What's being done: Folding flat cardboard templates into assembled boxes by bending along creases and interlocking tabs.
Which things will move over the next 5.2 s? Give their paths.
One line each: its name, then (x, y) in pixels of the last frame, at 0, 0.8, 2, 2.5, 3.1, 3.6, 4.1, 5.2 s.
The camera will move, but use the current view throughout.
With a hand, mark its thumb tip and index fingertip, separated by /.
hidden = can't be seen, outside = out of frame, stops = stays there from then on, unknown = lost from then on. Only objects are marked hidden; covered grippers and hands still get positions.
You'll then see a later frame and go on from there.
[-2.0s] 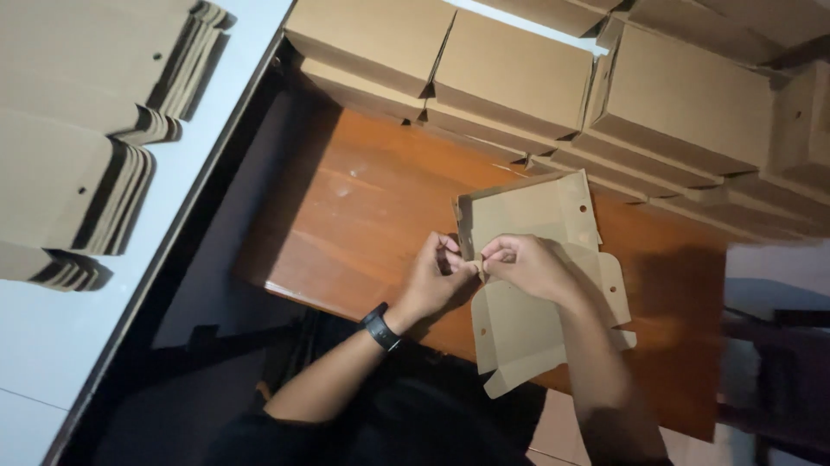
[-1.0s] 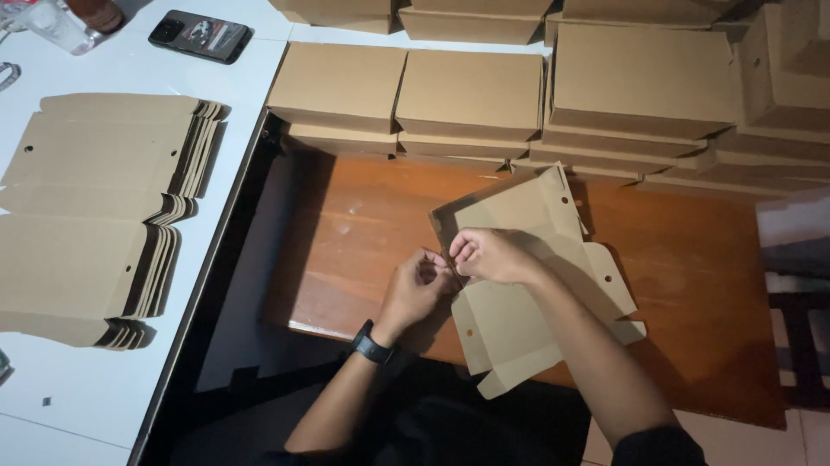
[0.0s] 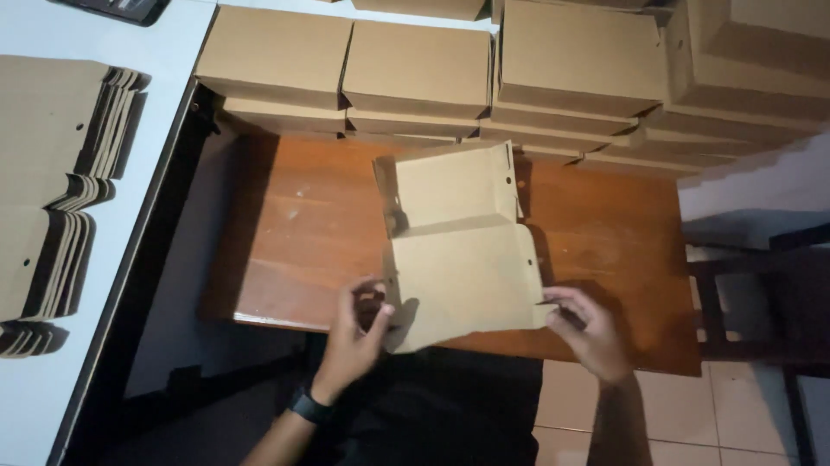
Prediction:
brown cardboard box: (459, 243) (439, 229) (434, 221) (433, 221) (432, 221) (443, 224) (452, 228) (456, 227)
left hand: (389, 314)/(377, 284) (370, 317)/(360, 309) (486, 316)/(475, 297) (489, 316)/(484, 290) (494, 310)/(492, 281) (459, 296)/(465, 278) (390, 322)/(392, 317) (415, 320)/(414, 319)
right hand: (546, 318)/(542, 296) (494, 319)/(496, 312) (491, 299)/(510, 275) (495, 294)/(508, 270) (498, 292)/(499, 284) (515, 287)/(524, 275) (408, 340)/(408, 315) (419, 320)/(427, 299)

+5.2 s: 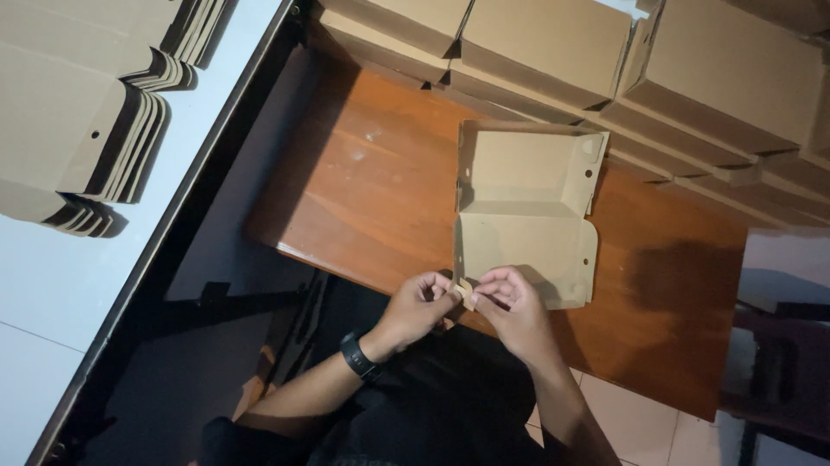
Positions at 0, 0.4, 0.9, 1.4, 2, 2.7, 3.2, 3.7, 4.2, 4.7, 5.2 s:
brown cardboard box: (527, 214) (526, 212) (527, 212) (528, 212) (531, 212) (528, 210) (533, 208) (523, 203) (523, 204) (535, 236) (550, 242)
left hand: (463, 297)/(459, 295) (461, 297)/(454, 297) (458, 294)/(452, 294) (459, 290)/(454, 292) (442, 282)/(451, 283) (441, 279)/(447, 272) (444, 282)/(448, 261) (441, 278)/(438, 257) (433, 271)/(441, 257) (450, 284)/(455, 270) (475, 225)/(479, 200)
right hand: (469, 298)/(480, 279) (468, 289)/(478, 267) (474, 288)/(489, 265) (474, 286)/(486, 270) (463, 285)/(463, 267) (447, 284)/(452, 259) (561, 275)/(562, 266) (562, 307)/(570, 283) (550, 304)/(565, 279) (601, 323)/(620, 297) (627, 278)/(643, 251)

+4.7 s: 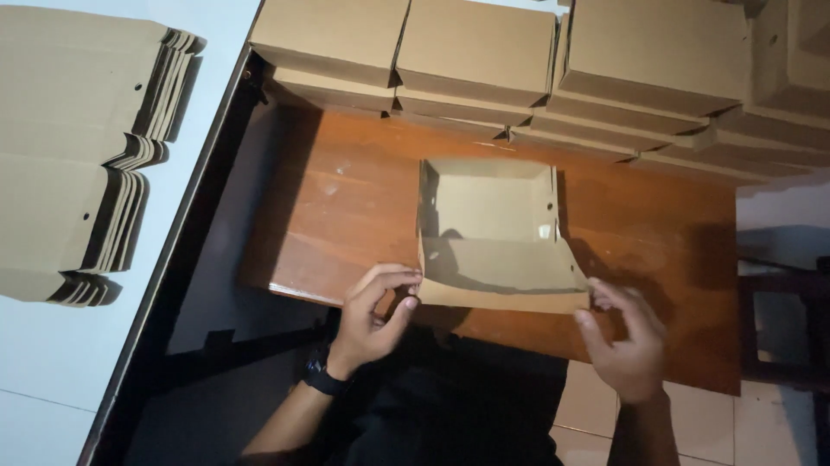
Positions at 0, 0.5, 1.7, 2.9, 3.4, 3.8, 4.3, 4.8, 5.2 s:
brown cardboard box: (495, 237) (512, 240) (491, 249) (468, 250) (483, 229) (495, 207) (480, 217) (426, 211) (588, 61)
left hand: (414, 296)/(418, 283) (429, 237)/(430, 213) (430, 211)/(429, 193) (419, 195)/(413, 170) (457, 265)/(427, 228) (465, 250)/(448, 211) (440, 304)/(432, 298) (375, 257)/(351, 227) (384, 254)/(377, 219)
right hand: (581, 311)/(592, 282) (596, 262)/(606, 232) (562, 228)/(562, 220) (542, 241)/(539, 233) (543, 281)/(549, 268) (533, 266)/(540, 262) (556, 219)/(563, 204) (486, 257)/(503, 220) (672, 141)/(679, 141)

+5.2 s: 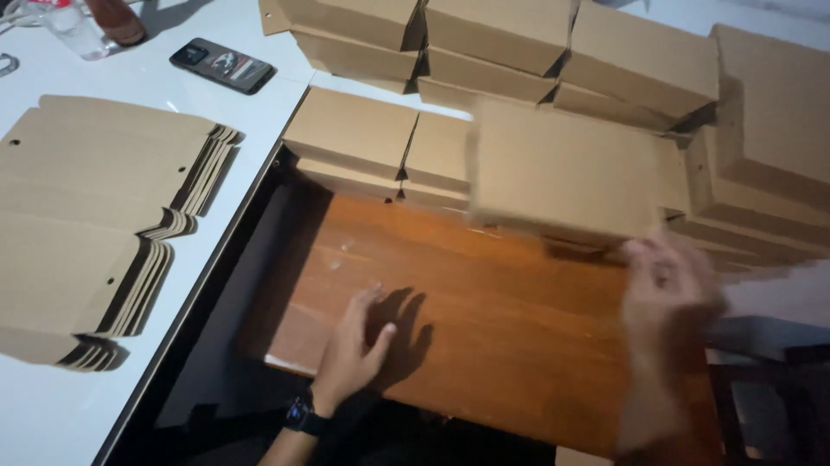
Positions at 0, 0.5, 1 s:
brown cardboard box: (567, 175) (615, 147) (615, 147)
left hand: (389, 325)/(383, 291) (403, 334)/(400, 314) (262, 212)/(236, 188)
right hand: (637, 238)/(643, 239) (608, 196)/(627, 179) (584, 221)/(582, 214)

